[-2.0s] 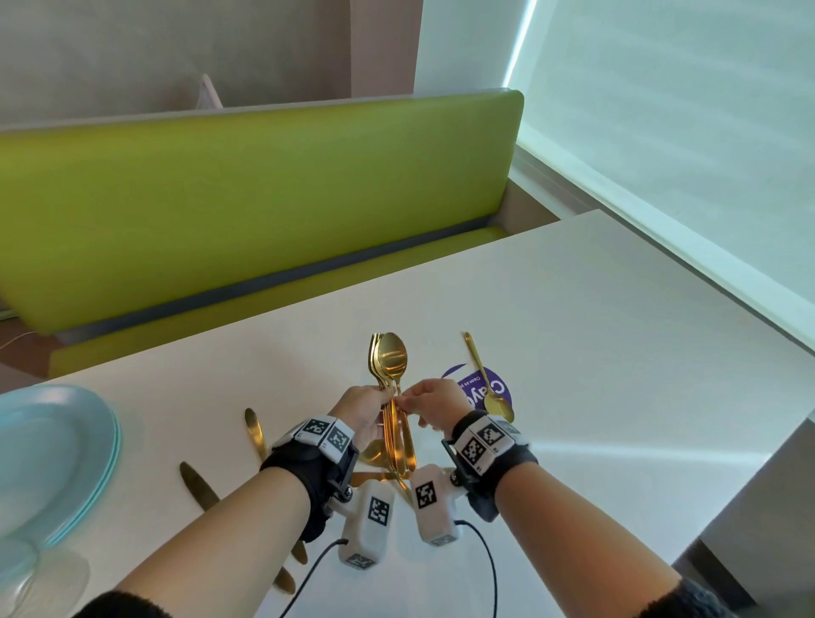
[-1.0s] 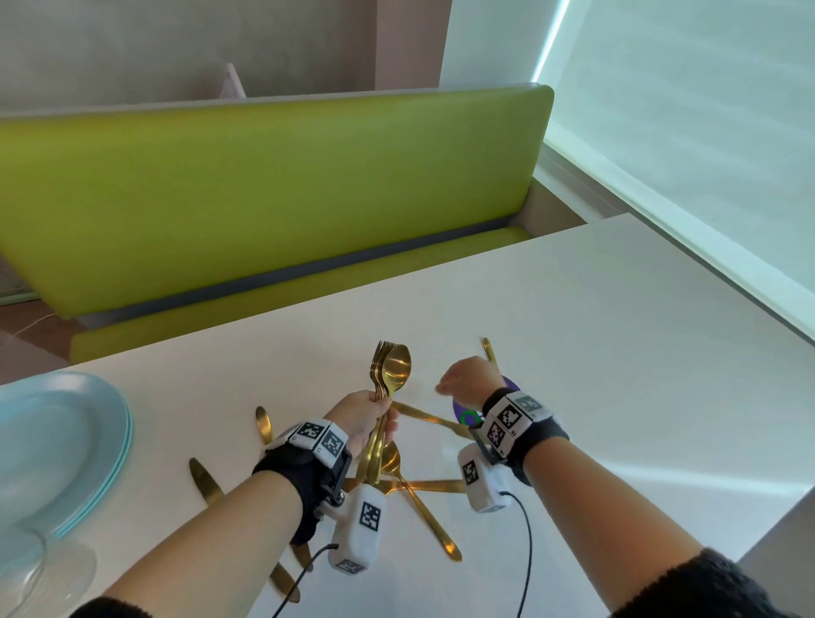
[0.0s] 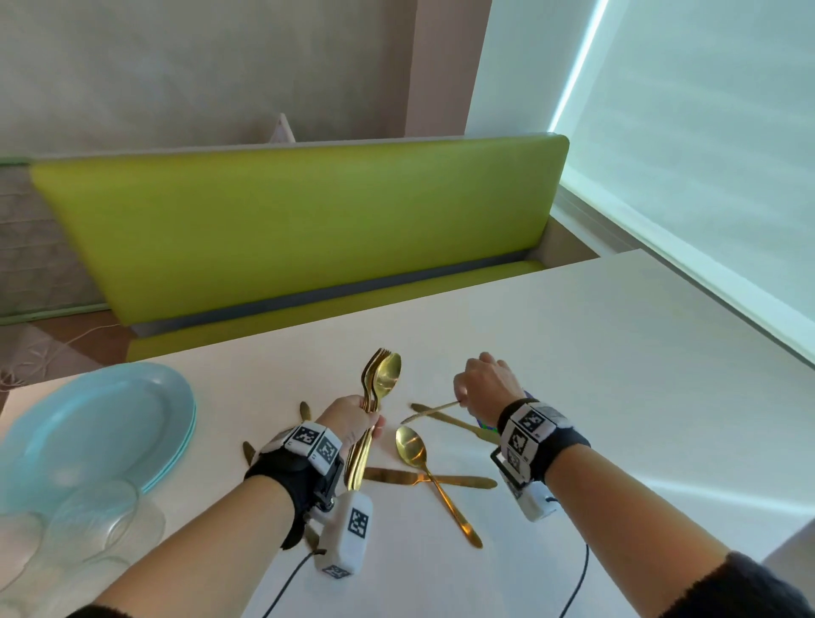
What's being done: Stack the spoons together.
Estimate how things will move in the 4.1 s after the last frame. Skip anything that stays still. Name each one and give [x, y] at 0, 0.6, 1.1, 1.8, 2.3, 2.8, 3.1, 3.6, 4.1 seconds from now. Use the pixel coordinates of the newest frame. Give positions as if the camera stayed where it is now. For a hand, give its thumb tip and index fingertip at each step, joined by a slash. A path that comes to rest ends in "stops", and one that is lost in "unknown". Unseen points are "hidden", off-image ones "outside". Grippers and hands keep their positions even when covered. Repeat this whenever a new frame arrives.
bunch of gold forks and spoons: [368, 418] outside outside [268, 586] [301, 539] [280, 559] [252, 612] outside outside
gold spoon: [446, 406] outside hidden hidden hidden hidden hidden hidden hidden
gold spoon: [436, 484] [436, 484] [436, 484] [436, 484] [430, 477] [357, 516] outside hidden hidden
left hand: [375, 414]/[383, 414] outside outside [273, 610]/[279, 605] [318, 538]/[319, 547] [297, 561]/[297, 564] [272, 605]/outside outside outside
right hand: [462, 387]/[458, 391] outside outside [397, 543]/[408, 527] [444, 499]/[454, 501] [361, 539]/[361, 553] outside outside outside

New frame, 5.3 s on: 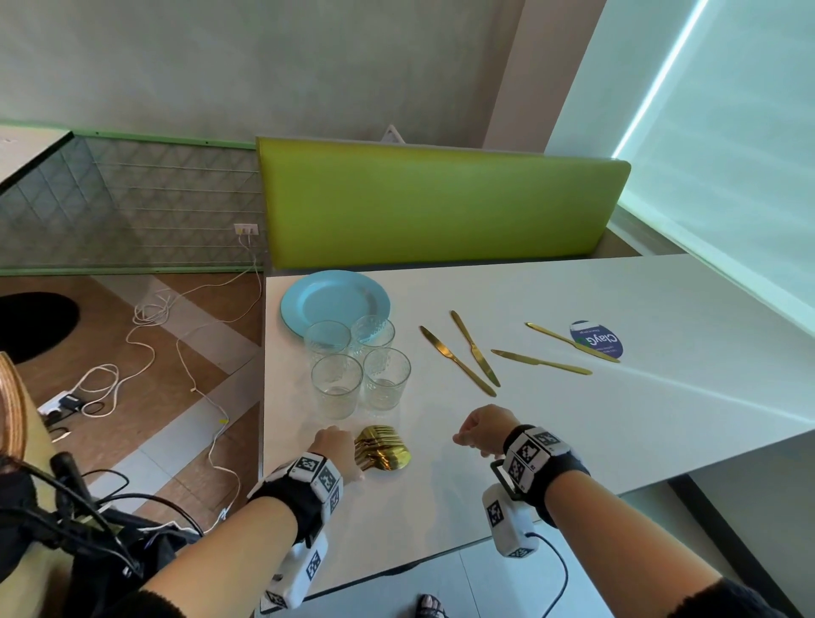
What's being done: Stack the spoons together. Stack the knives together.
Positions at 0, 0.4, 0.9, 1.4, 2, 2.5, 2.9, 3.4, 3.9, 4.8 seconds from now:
gold knife: [541, 362] [541, 362] [541, 362] [545, 364] [538, 339] [497, 328] [483, 323] [485, 306] [493, 321] [434, 310]
gold knife: [572, 343] [572, 343] [572, 343] [572, 343] [572, 343] [572, 343] [557, 336] [541, 335] [501, 332] [442, 307]
left hand: [367, 466]/[347, 435] [392, 425]/[387, 412] [504, 358]/[498, 360] [501, 335]/[497, 339] [532, 327]/[532, 341] [496, 327]/[509, 328] [487, 324]/[496, 327] [482, 314]/[495, 311] [497, 336]/[506, 333] [444, 315]/[450, 315]
right hand: [453, 435]/[463, 439] [485, 421]/[495, 422] [549, 371]/[551, 364] [558, 362]/[556, 365] [546, 345]/[551, 352] [553, 327]/[545, 331] [572, 334]/[565, 339] [552, 339]/[547, 338] [503, 318]/[492, 322] [464, 333]/[469, 333]

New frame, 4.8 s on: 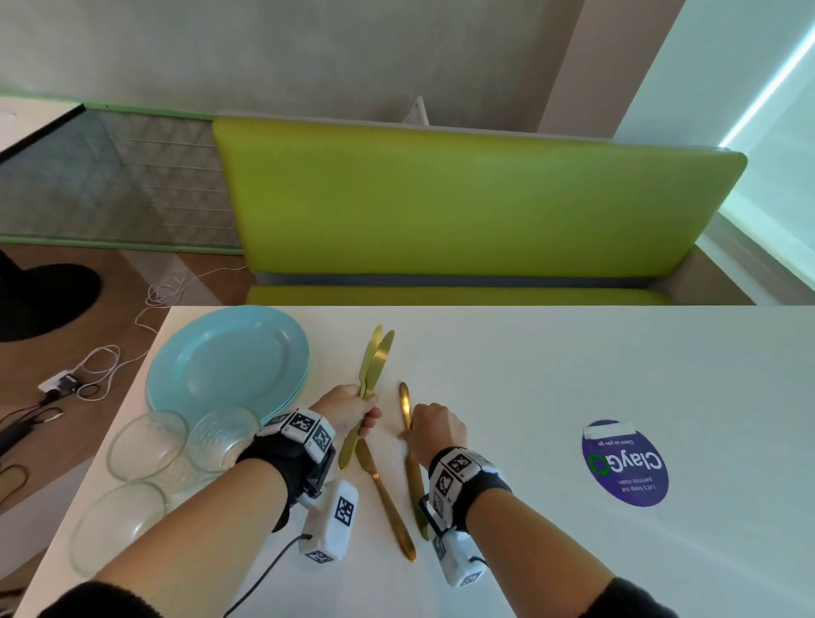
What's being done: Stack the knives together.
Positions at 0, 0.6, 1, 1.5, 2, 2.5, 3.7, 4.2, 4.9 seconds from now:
gold knife: [362, 389] [371, 381] [391, 411] [386, 416] [324, 436] [300, 522] outside outside outside
gold knife: [411, 456] [431, 429] [402, 437] hidden hidden hidden hidden hidden hidden
gold knife: [379, 486] [379, 486] [379, 486] [379, 486] [376, 474] [354, 535] hidden hidden hidden
left hand: [372, 400]/[376, 406] [370, 396]/[378, 402] [383, 445]/[393, 436] [381, 457]/[382, 460] [334, 442]/[341, 442] [310, 523]/[325, 519] outside outside outside
right hand: [402, 429]/[416, 423] [446, 427]/[441, 421] [402, 414]/[395, 413] [388, 474]/[388, 462] [389, 491]/[399, 482] [354, 550]/[342, 581] outside outside outside/[300, 614]

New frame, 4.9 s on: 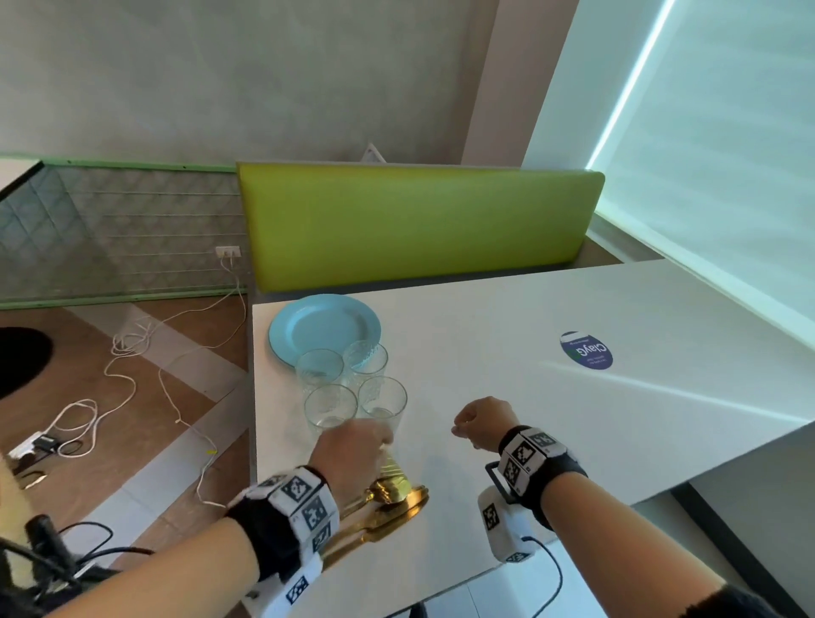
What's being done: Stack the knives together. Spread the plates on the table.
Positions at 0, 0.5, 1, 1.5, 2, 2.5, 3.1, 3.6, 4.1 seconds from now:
light blue plate: hidden hidden hidden hidden [415, 311] [518, 351] [603, 367] [566, 432] [548, 436]
light blue plate: [325, 331] [325, 331] [326, 334] [338, 300] [425, 246] [541, 295] [471, 316] [444, 314] [461, 323]
left hand: [390, 439]/[394, 432] [321, 301]/[308, 291] [278, 345]/[266, 344] [291, 305]/[288, 297] [369, 245]/[365, 247] [464, 261]/[474, 281] [427, 287]/[424, 296] [400, 287]/[389, 297] [418, 295]/[409, 305]
right hand: [455, 426]/[457, 424] [419, 330]/[419, 339] [374, 335]/[382, 329] [383, 311]/[389, 301] [492, 263]/[485, 257] [614, 320]/[610, 317] [655, 410]/[655, 394] [614, 474]/[610, 464] [574, 473]/[576, 474]

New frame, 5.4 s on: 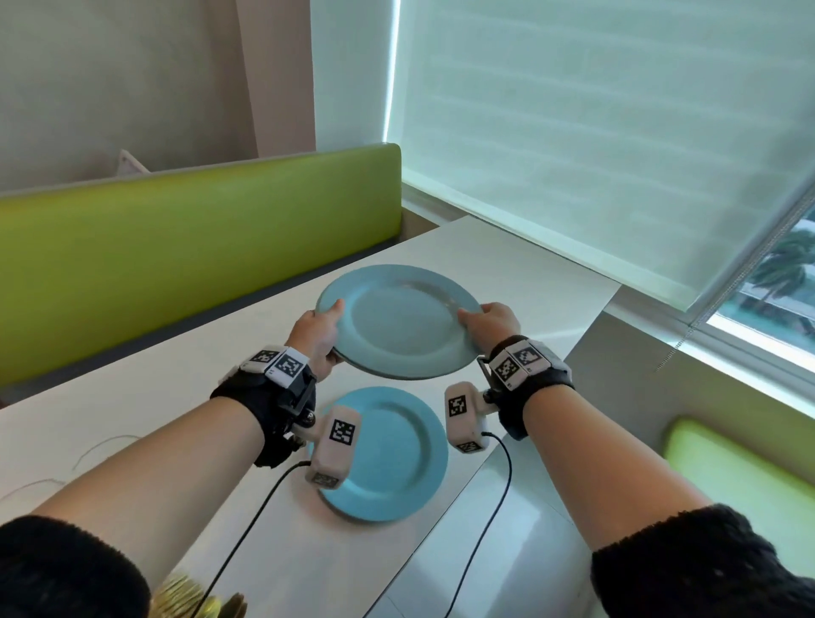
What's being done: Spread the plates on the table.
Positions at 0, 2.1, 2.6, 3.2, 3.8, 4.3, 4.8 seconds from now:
light blue plate: hidden hidden hidden hidden [351, 295] [311, 335] [298, 345]
light blue plate: [400, 320] [395, 306] [399, 300] [358, 287] [215, 287] [192, 291] [175, 286]
left hand: [343, 296]/[341, 309] [352, 293]/[347, 304] [355, 286]/[351, 297] [292, 262]/[297, 283] [143, 280]/[157, 301] [118, 292]/[126, 304] [96, 290]/[105, 301]
right hand: [453, 309]/[459, 321] [518, 362]/[518, 373] [497, 323]/[504, 332] [408, 292]/[410, 298] [389, 297]/[390, 294] [345, 336]/[340, 331] [325, 348]/[325, 353]

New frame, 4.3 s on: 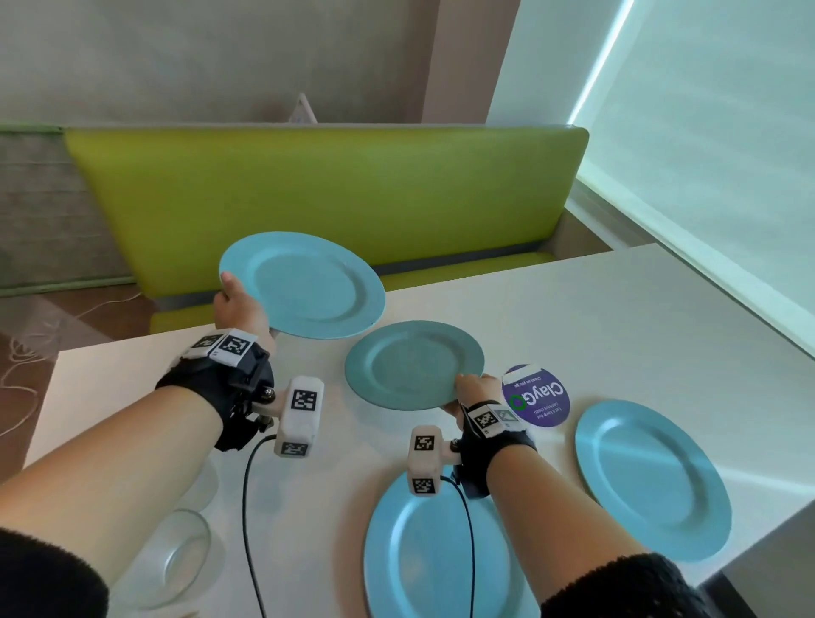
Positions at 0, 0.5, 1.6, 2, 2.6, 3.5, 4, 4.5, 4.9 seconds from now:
light blue plate: [415, 364] [397, 367] [371, 354] stops
light blue plate: [302, 284] [285, 275] [271, 279] [301, 278] [486, 296] [538, 317] stops
left hand: [225, 273]/[234, 281] [204, 267]/[216, 274] [192, 268]/[207, 277] [222, 266]/[239, 273] [400, 283]/[401, 300] [432, 309]/[439, 312] [436, 311]/[443, 313] [433, 314]/[441, 317] [429, 322]/[437, 324]
right hand: [454, 384]/[450, 378] [425, 389]/[424, 392] [389, 376]/[398, 383] [404, 339]/[404, 359] [531, 319]/[522, 320] [554, 339]/[551, 344] [534, 347]/[543, 362] [538, 356]/[556, 365] [539, 347]/[541, 347]

